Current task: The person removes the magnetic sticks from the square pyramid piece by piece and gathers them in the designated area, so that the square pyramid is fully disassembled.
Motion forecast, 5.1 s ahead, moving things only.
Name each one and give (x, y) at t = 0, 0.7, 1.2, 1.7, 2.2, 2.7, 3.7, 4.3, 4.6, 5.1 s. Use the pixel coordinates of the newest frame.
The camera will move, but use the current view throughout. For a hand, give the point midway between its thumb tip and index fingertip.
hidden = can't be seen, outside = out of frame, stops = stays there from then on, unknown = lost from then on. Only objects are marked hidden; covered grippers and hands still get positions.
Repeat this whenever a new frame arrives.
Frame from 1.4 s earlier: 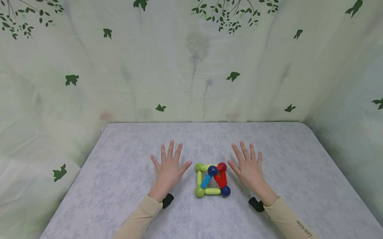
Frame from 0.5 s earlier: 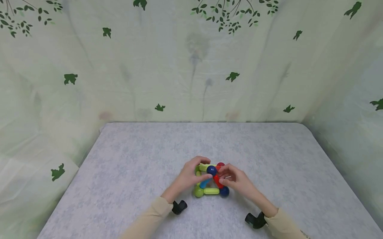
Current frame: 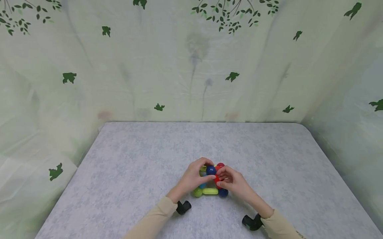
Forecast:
red magnetic stick: (217, 181) (215, 181) (214, 183) (213, 183) (202, 187) (198, 184) (199, 183) (199, 172) (200, 167) (199, 166)
red magnetic stick: (217, 168) (217, 169) (216, 169) (216, 170) (215, 177) (213, 179) (213, 182) (207, 182) (199, 183) (197, 180)
lime green magnetic stick: (203, 169) hidden hidden hidden hidden (217, 166) (216, 169) (217, 172) (214, 175) (211, 177)
light blue magnetic stick: (203, 184) (201, 182) (199, 181) (202, 170) (201, 171) (201, 168) (200, 167) (206, 166) (209, 166) (213, 165)
red magnetic ball: (220, 167) (222, 168) (222, 169) (222, 171) (222, 188) (217, 192) (217, 194) (206, 195) (194, 190) (190, 186)
right hand: (211, 178) (209, 180) (213, 172) (209, 170) (209, 178) (207, 179) (212, 166) (208, 171) (208, 174) (205, 177)

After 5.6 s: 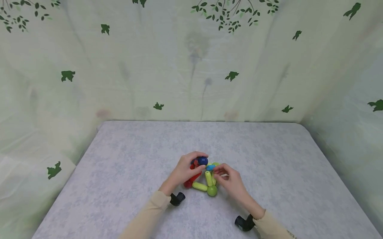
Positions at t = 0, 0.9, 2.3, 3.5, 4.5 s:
dark blue magnetic ball: (203, 161) (184, 150) (197, 135) stops
red magnetic stick: (196, 163) (198, 164) (200, 170) (201, 172) (201, 166)
red magnetic stick: (195, 176) (196, 175) (199, 182) (202, 184) (201, 185)
lime green magnetic stick: (209, 179) (209, 179) (213, 184) stops
light blue magnetic stick: (211, 167) (212, 168) (215, 172) stops
red magnetic ball: (188, 183) (188, 183) (191, 191) (195, 194) (194, 195)
left hand: (201, 161) (183, 149) (193, 134) (191, 162) (198, 167)

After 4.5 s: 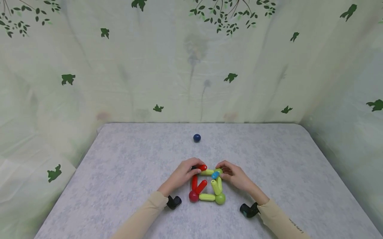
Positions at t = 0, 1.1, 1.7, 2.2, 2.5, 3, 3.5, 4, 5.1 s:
red magnetic stick: (201, 167) (191, 158) (170, 147) stops
left hand: (198, 169) (188, 159) (167, 147) (166, 144) (166, 144) (165, 143) (180, 162) (196, 185) (194, 181)

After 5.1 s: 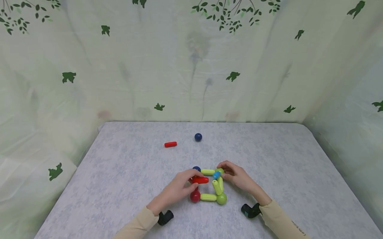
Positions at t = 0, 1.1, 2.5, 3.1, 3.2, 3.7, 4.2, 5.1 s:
red magnetic stick: (201, 180) (171, 150) hidden (171, 147) stops
lime green magnetic stick: (217, 187) (217, 187) (212, 185) (207, 183) (206, 184) (203, 184) (203, 184) (184, 166)
light blue magnetic stick: (217, 175) (217, 175) (216, 175) (216, 177) (216, 177) (215, 182) (215, 182) (215, 186)
red magnetic ball: (195, 197) (195, 197) (190, 189) (193, 174) (193, 173) (195, 168) (196, 168) (198, 169)
left hand: (195, 181) (165, 150) (176, 155) (195, 178) (198, 182) (199, 184) (198, 185) (180, 167)
right hand: (213, 171) (214, 171) (214, 172) (218, 180) (217, 181) (217, 188) (216, 167) (214, 169)

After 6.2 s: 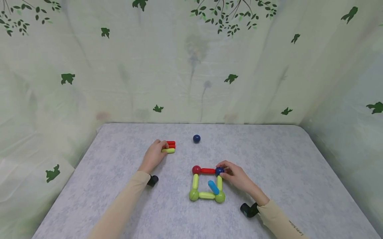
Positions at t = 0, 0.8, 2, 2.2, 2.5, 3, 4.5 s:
light blue magnetic stick: (213, 187) (213, 187) (212, 188) (210, 186) (201, 182) (179, 166) hidden
left hand: (161, 150) (187, 167) (211, 191) (209, 189) (200, 184) (177, 167) (177, 158)

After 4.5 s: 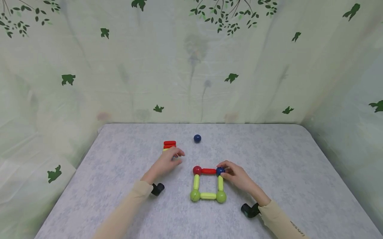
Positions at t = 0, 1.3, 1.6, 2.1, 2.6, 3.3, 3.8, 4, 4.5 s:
red magnetic ball: (197, 171) (199, 169) (198, 166) (196, 167) (194, 154) (202, 145) stops
left hand: (177, 158) (199, 170) (198, 168) (193, 168) (191, 154) (198, 144) (197, 143) (195, 147) (202, 170)

